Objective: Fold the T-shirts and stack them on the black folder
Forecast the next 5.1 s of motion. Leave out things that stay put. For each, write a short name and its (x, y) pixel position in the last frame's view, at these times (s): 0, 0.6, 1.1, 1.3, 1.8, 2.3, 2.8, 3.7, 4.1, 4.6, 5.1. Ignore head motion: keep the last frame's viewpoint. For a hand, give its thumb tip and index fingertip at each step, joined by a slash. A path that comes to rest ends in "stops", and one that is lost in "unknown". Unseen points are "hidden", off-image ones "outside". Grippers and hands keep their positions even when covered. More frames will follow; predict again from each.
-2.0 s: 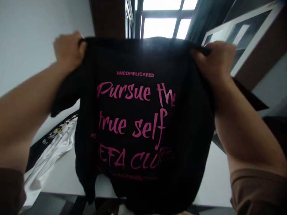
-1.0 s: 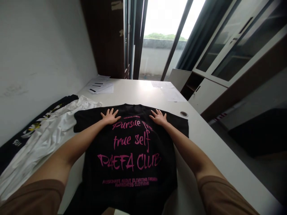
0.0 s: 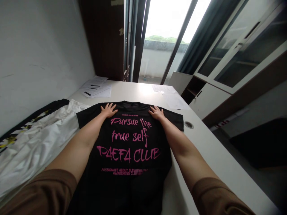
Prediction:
black T-shirt with pink lettering: (128, 146) (127, 158) (125, 171) (123, 175) (124, 184) (126, 164) (127, 162) (117, 173) (114, 165) (113, 165) (116, 159)
left hand: (118, 109)/(116, 104) (98, 192)/(105, 185) outside outside outside outside outside outside outside outside outside
right hand: (149, 110)/(151, 107) outside/(143, 188) outside outside (189, 181)/(186, 180) (183, 127)/(190, 128) (183, 124)/(187, 124) (151, 99)/(151, 99) (127, 99)/(127, 99) (135, 112)/(137, 109) (142, 112)/(141, 109)

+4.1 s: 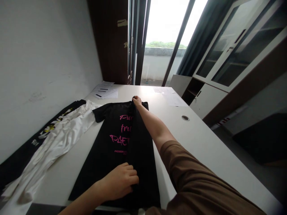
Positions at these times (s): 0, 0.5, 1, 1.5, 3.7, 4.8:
black T-shirt with pink lettering: (126, 145) (125, 144) (128, 141) (130, 136) (141, 138) (139, 135)
left hand: (134, 189)/(134, 187) (141, 186)/(143, 177) (151, 187)/(158, 170) (162, 178)/(166, 164) (149, 166)/(154, 161) (128, 105)/(126, 104)
right hand: (133, 99)/(133, 99) (139, 109)/(141, 106) (145, 109)/(144, 107) (143, 106)/(144, 104) (149, 104)/(150, 103) (131, 137)/(129, 128)

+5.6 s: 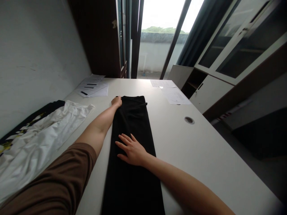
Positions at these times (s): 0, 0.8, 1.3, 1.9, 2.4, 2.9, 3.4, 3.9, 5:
black T-shirt with pink lettering: (133, 140) (131, 142) (131, 142) (131, 142) (131, 142) (131, 142) (129, 146) (128, 151) (128, 158)
left hand: (122, 101)/(121, 100) (131, 104)/(126, 100) (143, 112)/(143, 106) (131, 120)/(131, 114) (128, 120)/(126, 113) (123, 149)/(127, 140) outside outside outside
right hand: (118, 157)/(116, 142) (118, 158)/(116, 144) (119, 157)/(116, 144) outside/(107, 187) outside outside outside/(147, 209) outside/(136, 205) (119, 138)/(118, 128)

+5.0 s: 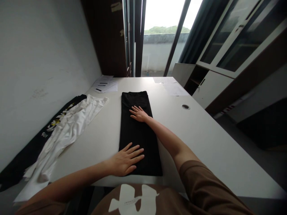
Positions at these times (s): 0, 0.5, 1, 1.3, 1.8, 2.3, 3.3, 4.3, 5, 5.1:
black T-shirt with pink lettering: (138, 128) (138, 128) (138, 128) (138, 128) (138, 128) (136, 126) (138, 130) (138, 113) (137, 117) (137, 117)
left hand: (134, 168)/(145, 157) (135, 168)/(146, 162) (137, 116)/(137, 110) (130, 112)/(129, 106) (119, 143)/(126, 135) (120, 155)/(130, 144) (125, 120)/(128, 125) (130, 96)/(129, 97) (136, 106)/(134, 102) (133, 104)/(130, 101)
right hand: (131, 118)/(129, 112) (141, 115)/(140, 109) (144, 117)/(144, 111) (151, 117)/(149, 113) (158, 148)/(148, 138) (151, 151)/(142, 145) (150, 119)/(147, 123) (146, 95)/(145, 98) (138, 106)/(140, 101) (141, 105)/(143, 101)

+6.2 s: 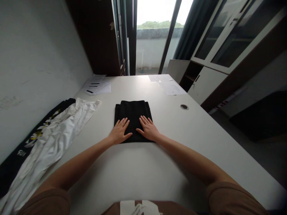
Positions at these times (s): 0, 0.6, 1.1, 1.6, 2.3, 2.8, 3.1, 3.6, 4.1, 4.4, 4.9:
black T-shirt with pink lettering: (133, 121) (133, 121) (133, 121) (133, 121) (133, 121) (133, 121) (133, 121) (133, 122) (133, 123) (140, 118) (181, 109)
white T-shirt: (56, 136) (56, 136) (56, 136) (56, 136) (56, 136) (56, 136) (56, 136) (56, 136) (56, 136) (56, 136) (69, 126)
left hand: (132, 133)/(131, 121) (128, 143)/(126, 126) (119, 142)/(119, 128) (118, 143)/(118, 130) (118, 147)/(122, 135) (117, 143)/(122, 134) (131, 129)/(133, 122) (128, 107)/(125, 103) (97, 116)/(95, 113) (93, 119)/(90, 116) (87, 124)/(84, 121)
right hand: (136, 129)/(139, 118) (138, 138)/(140, 124) (134, 140)/(133, 128) (137, 123)/(140, 115) (134, 113)/(136, 106) (140, 106)/(142, 102) (139, 111)/(141, 105) (145, 119)/(147, 114) (145, 121)/(143, 114) (154, 113)/(150, 108) (195, 106)/(191, 102)

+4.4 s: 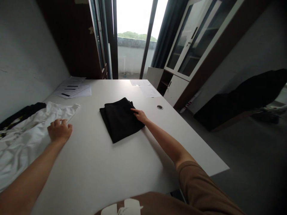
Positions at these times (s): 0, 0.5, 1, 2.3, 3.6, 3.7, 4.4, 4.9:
black T-shirt with pink lettering: (122, 119) (157, 108) (161, 109) stops
white T-shirt: (32, 139) (36, 135) (47, 134) (108, 144) (108, 134) (108, 134) (103, 136) (100, 139)
left hand: (69, 124)/(66, 121) (62, 130)/(58, 127) (71, 129)/(68, 134) (109, 120)/(108, 120) (90, 117)/(89, 117) (87, 117)/(87, 118) (101, 119)/(97, 114) (90, 119)/(89, 119)
right hand: (135, 114)/(131, 109) (167, 106)/(164, 102) (153, 112)/(154, 108) (126, 121)/(126, 119) (143, 106)/(142, 107) (143, 107)/(143, 107) (110, 118)/(111, 117) (110, 114)/(112, 115)

